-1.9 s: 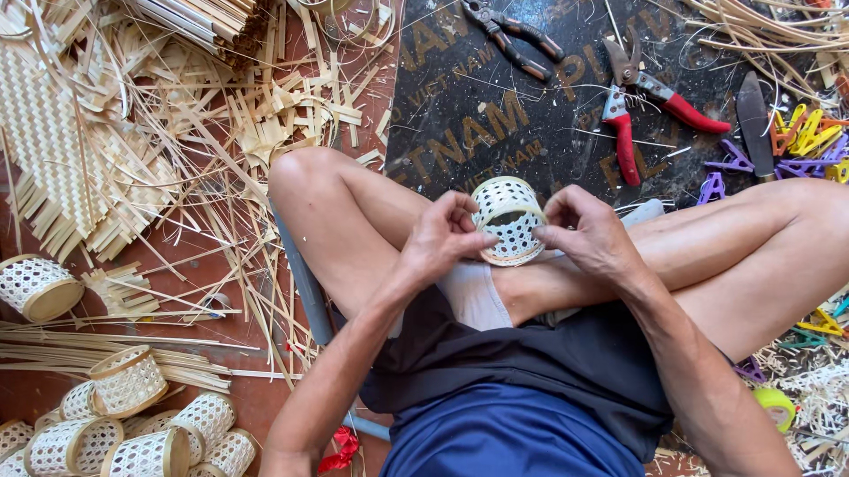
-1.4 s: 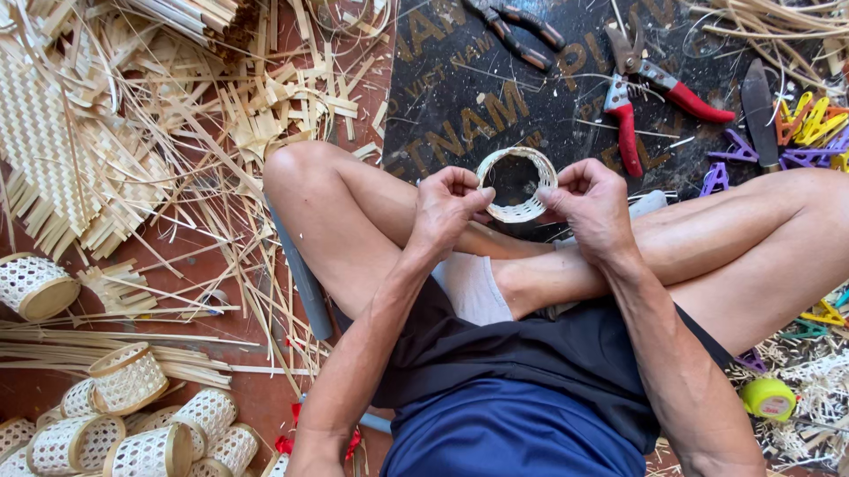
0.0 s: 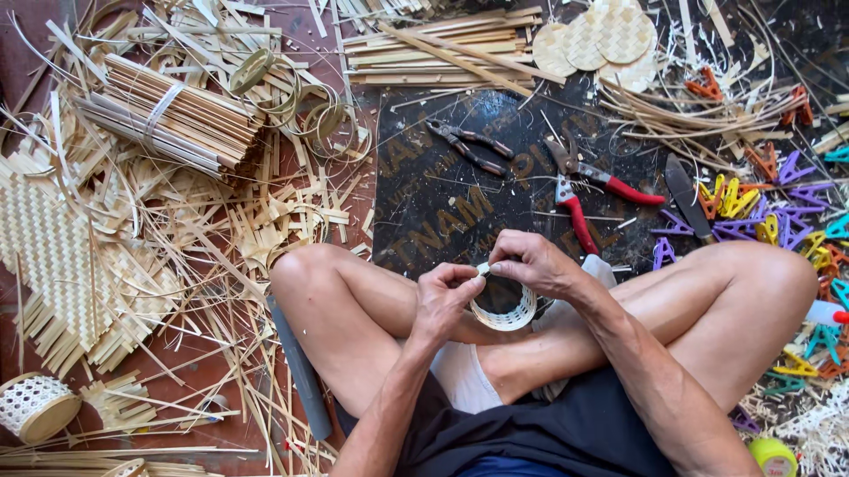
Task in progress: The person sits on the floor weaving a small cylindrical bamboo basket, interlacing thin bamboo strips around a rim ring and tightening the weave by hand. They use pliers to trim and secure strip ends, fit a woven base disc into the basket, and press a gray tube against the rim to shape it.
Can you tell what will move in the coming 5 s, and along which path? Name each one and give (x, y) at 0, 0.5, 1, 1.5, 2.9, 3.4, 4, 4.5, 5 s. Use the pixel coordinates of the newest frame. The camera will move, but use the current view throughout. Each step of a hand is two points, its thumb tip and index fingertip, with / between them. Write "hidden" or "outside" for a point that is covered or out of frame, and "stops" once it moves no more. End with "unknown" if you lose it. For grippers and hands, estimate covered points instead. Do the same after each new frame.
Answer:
small white lattice bamboo basket: (503, 297) (484, 276) (492, 267) (489, 262) (500, 267) (499, 267) (496, 264) (499, 267) (494, 254)
round woven bamboo base disc: (624, 32) (624, 32) (635, 47) (648, 65) (500, 264) (499, 264) (496, 264) (499, 268) (494, 253)
left hand: (480, 279)/(478, 274) (456, 270)/(455, 262) (449, 261)/(453, 255) (455, 261)/(455, 247) (467, 260)/(472, 244) (464, 262)/(470, 245) (487, 289)/(463, 242) (491, 282)/(467, 238) (491, 276)/(455, 251)
right hand: (493, 270)/(496, 266) (583, 50)/(583, 63) unknown

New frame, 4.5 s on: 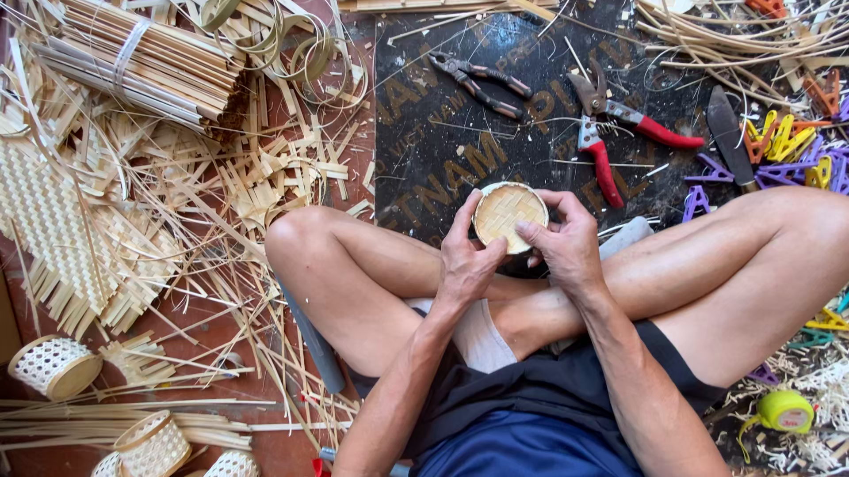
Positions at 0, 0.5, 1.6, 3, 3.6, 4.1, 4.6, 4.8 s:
small white lattice bamboo basket: (511, 219) (505, 206) (507, 220) (491, 247) (493, 226) (484, 210) (478, 200) (478, 200)
round woven bamboo base disc: (511, 220) (506, 205) (508, 220) (497, 281) (493, 228) (483, 213) (478, 202) (478, 202)
thin bamboo rim strip: hidden hidden hidden hidden hidden hidden (710, 51) (729, 68)
left hand: (502, 235)/(476, 188) (502, 229)/(463, 203) (483, 209)/(474, 201) (475, 280)/(471, 266) (473, 236)/(463, 208) (455, 233)/(439, 201) (433, 233)/(412, 208) (475, 243)/(467, 212)
right hand: (519, 223)/(530, 199) (530, 194)/(537, 158) (533, 204)/(535, 190) (521, 272)/(530, 257) (517, 226)/(522, 208) (513, 207)/(512, 190) (700, 50)/(705, 58) (662, 133)/(645, 125)

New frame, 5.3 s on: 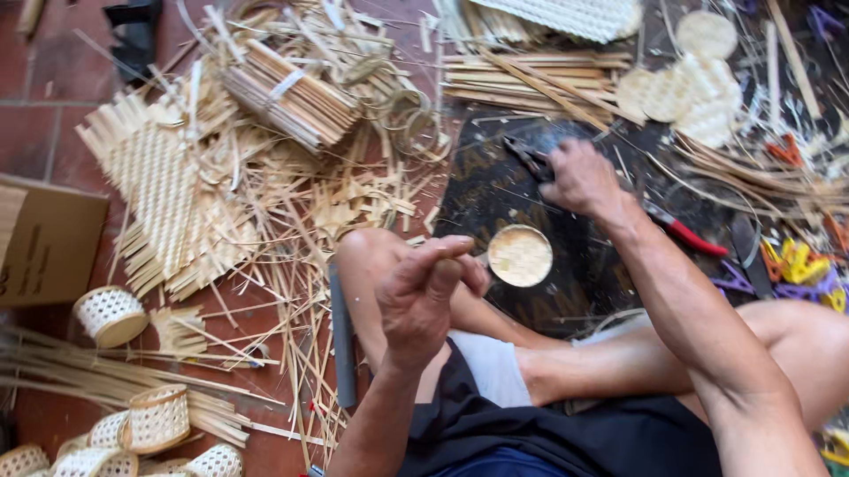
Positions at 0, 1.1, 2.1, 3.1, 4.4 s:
dark-handled pliers: (531, 158) (567, 320) (531, 349) (594, 304) (552, 318)
thin bamboo rim strip: (451, 262) (438, 283) (442, 281) hidden (433, 278)
left hand: (460, 268)/(470, 245) (526, 312)/(523, 304) (501, 330)/(501, 330) (431, 262)/(442, 233) (509, 306)/(512, 299)
right hand: (545, 187)/(552, 162) (576, 353)/(593, 350) (536, 379)/(520, 344) (585, 329)/(587, 301) (559, 344)/(571, 357)

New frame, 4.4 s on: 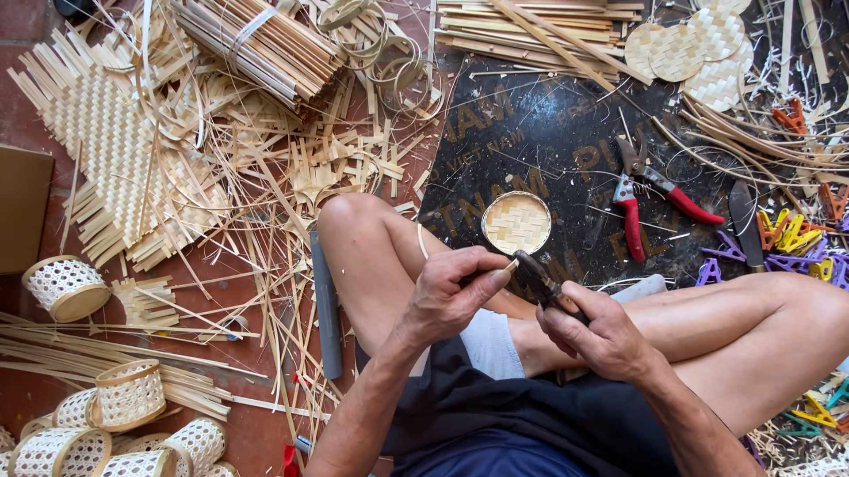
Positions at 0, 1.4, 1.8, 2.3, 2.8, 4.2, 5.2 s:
dark-handled pliers: (547, 288) (531, 282) (565, 147) (575, 153) stops
thin bamboo rim strip: (424, 246) (422, 244) (398, 236) (495, 249) (519, 212) (510, 197) (514, 200)
left hand: (505, 276)/(507, 269) (490, 275)/(489, 272) (296, 272)/(314, 253) (343, 226)/(359, 223) (508, 283)/(507, 270) (497, 259)/(500, 252) (491, 266)/(499, 256)
right hand: (551, 314)/(563, 326) (563, 314)/(571, 312) (554, 170)/(580, 165) (654, 232)/(618, 225) (543, 283)/(553, 267) (523, 271)/(530, 258) (518, 263)/(523, 254)

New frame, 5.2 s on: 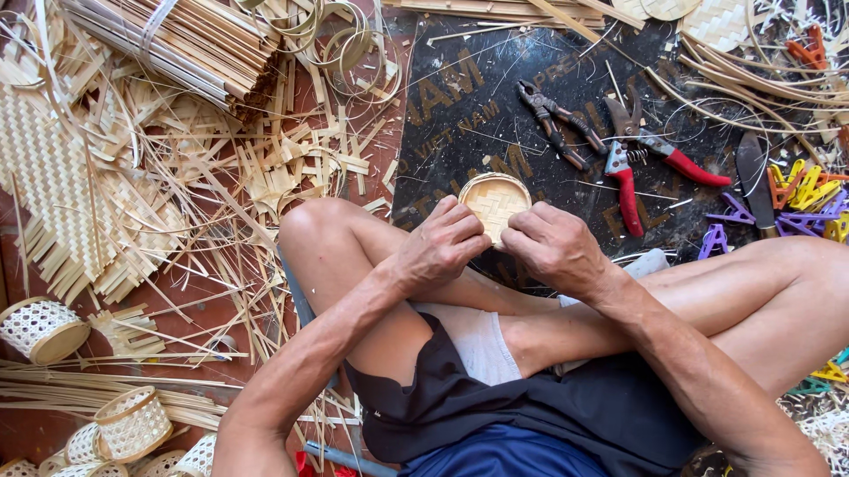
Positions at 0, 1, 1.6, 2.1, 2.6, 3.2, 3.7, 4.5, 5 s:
small white lattice bamboo basket: (495, 208) (499, 206) (499, 205) (500, 202) (506, 204) stops
round woven bamboo base disc: (495, 211) (497, 209) (497, 206) (500, 204) (506, 205) stops
thin bamboo rim strip: (495, 179) (498, 179) (498, 175) (498, 173) (506, 173) stops
left hand: (478, 254)/(485, 243) (481, 259)/(493, 244) (482, 254)/(497, 240) (485, 252)/(497, 237) (490, 253)/(497, 240) (499, 252)/(498, 243) (499, 253)/(501, 241) (489, 256)/(498, 234) (484, 255)/(495, 236)
right hand: (506, 248)/(511, 239) (517, 248)/(528, 242) (513, 241)/(524, 234) (526, 237)/(526, 231) (541, 243)/(535, 236) (540, 246)/(536, 236) (533, 245)/(532, 234) (521, 243)/(520, 240) (549, 225)/(541, 203)

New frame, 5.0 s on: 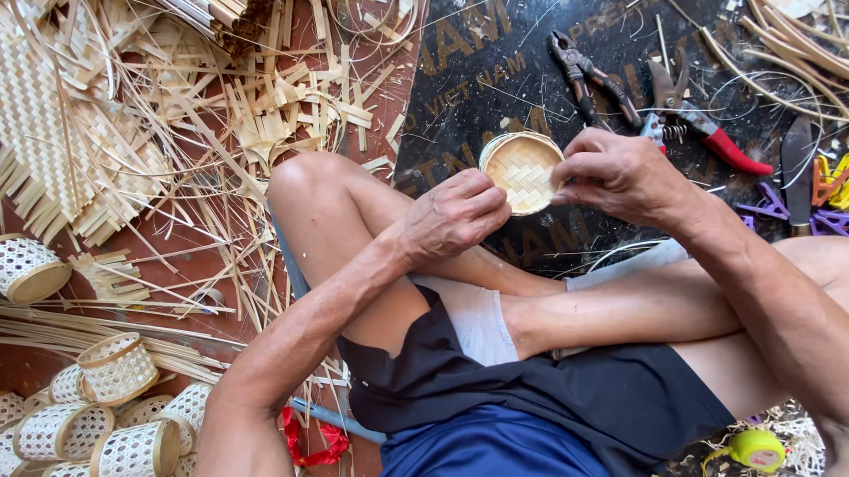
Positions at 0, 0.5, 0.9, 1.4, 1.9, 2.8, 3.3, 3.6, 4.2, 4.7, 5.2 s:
small white lattice bamboo basket: (523, 172) (520, 175) (521, 158) stops
round woven bamboo base disc: (523, 175) (520, 176) (521, 161) stops
thin bamboo rim strip: (523, 138) (521, 140) (522, 122) (521, 126) (523, 128) (528, 124) (531, 126) (530, 126) (533, 120) (532, 119) (531, 126)
left hand: (490, 228)/(504, 209) (488, 228)/(503, 209) (473, 201)/(492, 186) (476, 202)/(491, 190) (477, 205)/(495, 189) (498, 202)/(500, 190) (513, 202)/(501, 192) (514, 200)/(502, 192) (513, 196)/(510, 186) (508, 189)/(501, 187) (508, 192)/(500, 191)
right hand: (562, 201)/(557, 177) (550, 202)/(558, 190) (523, 199)/(535, 190) (542, 201)/(557, 178) (533, 202)/(554, 188) (539, 203)/(556, 187) (535, 202)/(557, 195) (535, 198)/(558, 193) (533, 195)/(551, 189) (536, 198)/(555, 196) (529, 199)/(547, 199)

